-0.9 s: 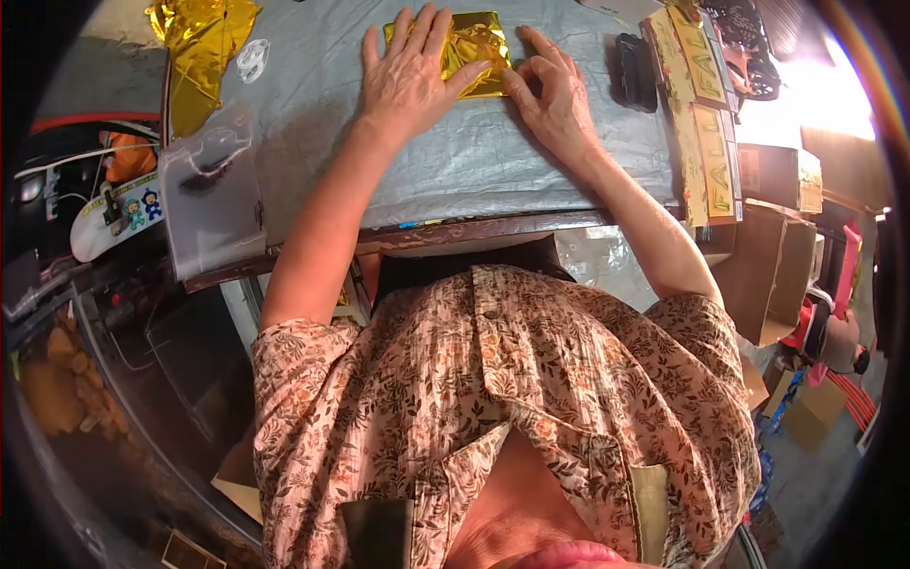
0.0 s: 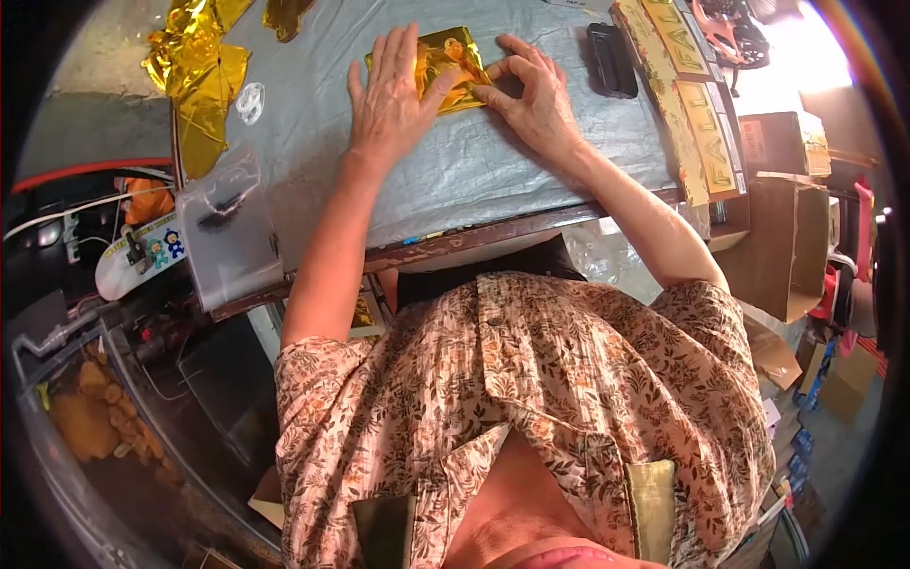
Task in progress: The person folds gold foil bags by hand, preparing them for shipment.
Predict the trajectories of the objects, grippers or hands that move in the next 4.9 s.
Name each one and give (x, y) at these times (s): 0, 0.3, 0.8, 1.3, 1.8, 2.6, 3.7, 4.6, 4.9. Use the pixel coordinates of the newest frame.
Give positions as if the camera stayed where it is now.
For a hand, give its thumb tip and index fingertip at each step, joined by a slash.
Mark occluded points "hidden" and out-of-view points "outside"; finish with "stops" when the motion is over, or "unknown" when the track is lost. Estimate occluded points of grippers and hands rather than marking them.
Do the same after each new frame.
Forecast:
gold foil bag: (434, 71) (440, 74) (435, 77) (431, 98) (433, 123) stops
left hand: (457, 77)/(409, 29) (439, 65)/(399, 23) (444, 95)/(367, 24) (439, 158)/(441, 126) (418, 65)/(428, 35) unknown
right hand: (479, 91)/(492, 74) (480, 99)/(489, 84) (479, 101)/(491, 88) (474, 118)/(471, 52) (476, 115)/(466, 68) (494, 76)/(463, 41) (515, 50)/(488, 39) (487, 88)/(468, 75) (495, 99)/(474, 88)

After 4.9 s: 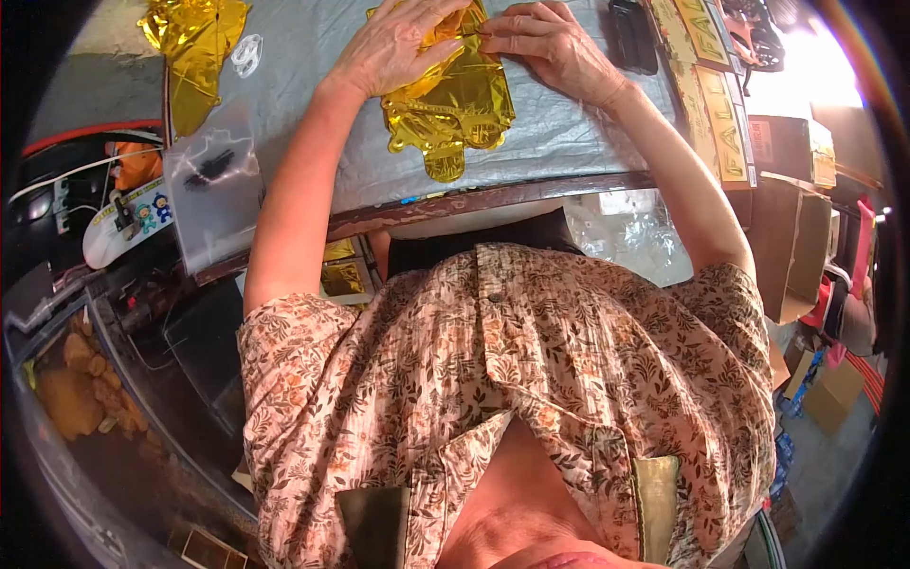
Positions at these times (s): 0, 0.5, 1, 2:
gold foil bag: (446, 83) (448, 80) (442, 60) (435, 49)
left hand: (459, 47)/outside (464, 63)/(472, 5) (480, 132)/(474, 111) (464, 111)/(452, 92)
right hand: (510, 59)/(489, 45) (512, 59)/(490, 54) (528, 68)/(495, 59) (520, 81)/(501, 66)

